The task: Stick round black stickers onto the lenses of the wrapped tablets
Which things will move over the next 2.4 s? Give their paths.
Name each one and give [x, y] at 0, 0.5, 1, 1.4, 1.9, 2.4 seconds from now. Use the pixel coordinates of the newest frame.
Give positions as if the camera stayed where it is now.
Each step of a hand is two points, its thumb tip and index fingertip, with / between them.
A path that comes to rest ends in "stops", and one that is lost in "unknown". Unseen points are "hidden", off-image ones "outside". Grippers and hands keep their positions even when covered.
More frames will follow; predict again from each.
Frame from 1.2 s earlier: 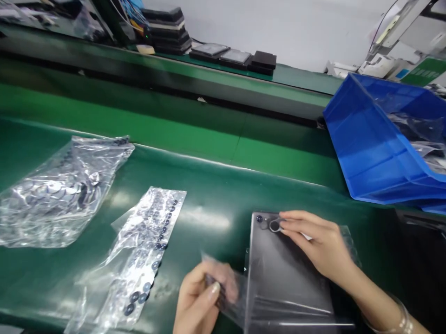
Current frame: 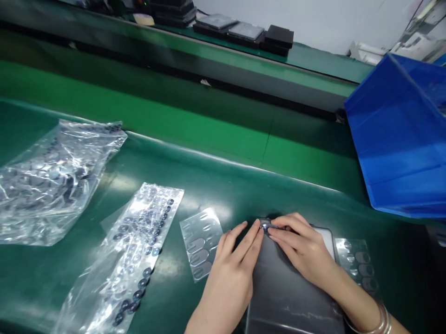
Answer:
gray tablet in plastic wrap: [294, 283] [294, 283] [294, 283] [294, 283] [294, 283] [293, 310]
left hand: [243, 255]/[264, 230] [244, 254]/[264, 232] [243, 253]/[265, 232] [245, 251]/[266, 232] [265, 217]/[263, 219] [264, 236]/[257, 241]
right hand: [277, 235]/[265, 234] [287, 235]/[271, 229] [288, 236]/[269, 231] [287, 237]/[269, 231] [284, 231]/[268, 226] [329, 253]/[317, 241]

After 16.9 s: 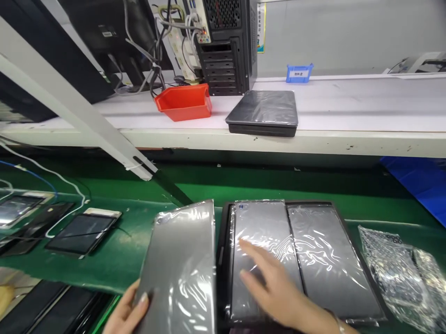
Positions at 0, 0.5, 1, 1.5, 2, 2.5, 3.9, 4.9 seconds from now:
gray tablet in plastic wrap: [181, 274] [174, 251] [173, 254] hidden hidden hidden hidden hidden
gray tablet in plastic wrap: [263, 255] [265, 263] [258, 259] [152, 265] [163, 255] [134, 259] hidden hidden
stack of wrapped tablets: [263, 112] [263, 112] [263, 112] [263, 112] [263, 112] [255, 128] [120, 240] [120, 240]
left hand: [148, 290]/[143, 276] [163, 257]/[159, 253] [167, 255]/[162, 249] [132, 278]/[133, 265] [153, 259]/[153, 259] [179, 170]/[205, 169] unknown
right hand: [252, 269]/[245, 244] [281, 254]/[289, 258] [279, 252]/[285, 251] [292, 224]/[288, 205] [299, 104]/[309, 102] [278, 126]/[283, 108] [263, 239]/[254, 237] [287, 226]/[277, 220]

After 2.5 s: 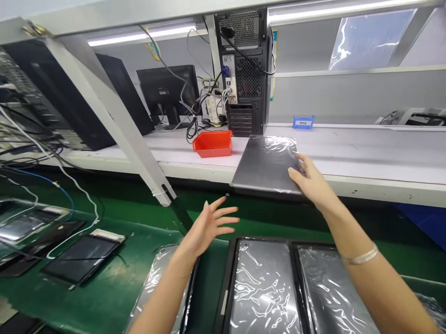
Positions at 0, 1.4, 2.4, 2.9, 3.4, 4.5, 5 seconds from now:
black tray holding tablets: [298, 292] [298, 292] [298, 292] [306, 312] [318, 313] stops
stack of wrapped tablets: [269, 167] [124, 269] stops
clear plastic tablet wrap: [265, 288] [265, 288] [265, 288] [266, 299] outside outside [274, 332]
clear plastic tablet wrap: [334, 292] [334, 292] [334, 292] [350, 319] outside outside [359, 322]
right hand: [290, 169]/[294, 154] [274, 282]/[264, 279] [299, 269]/[288, 260] [330, 248]/[326, 252] outside outside [355, 283]/[345, 266]

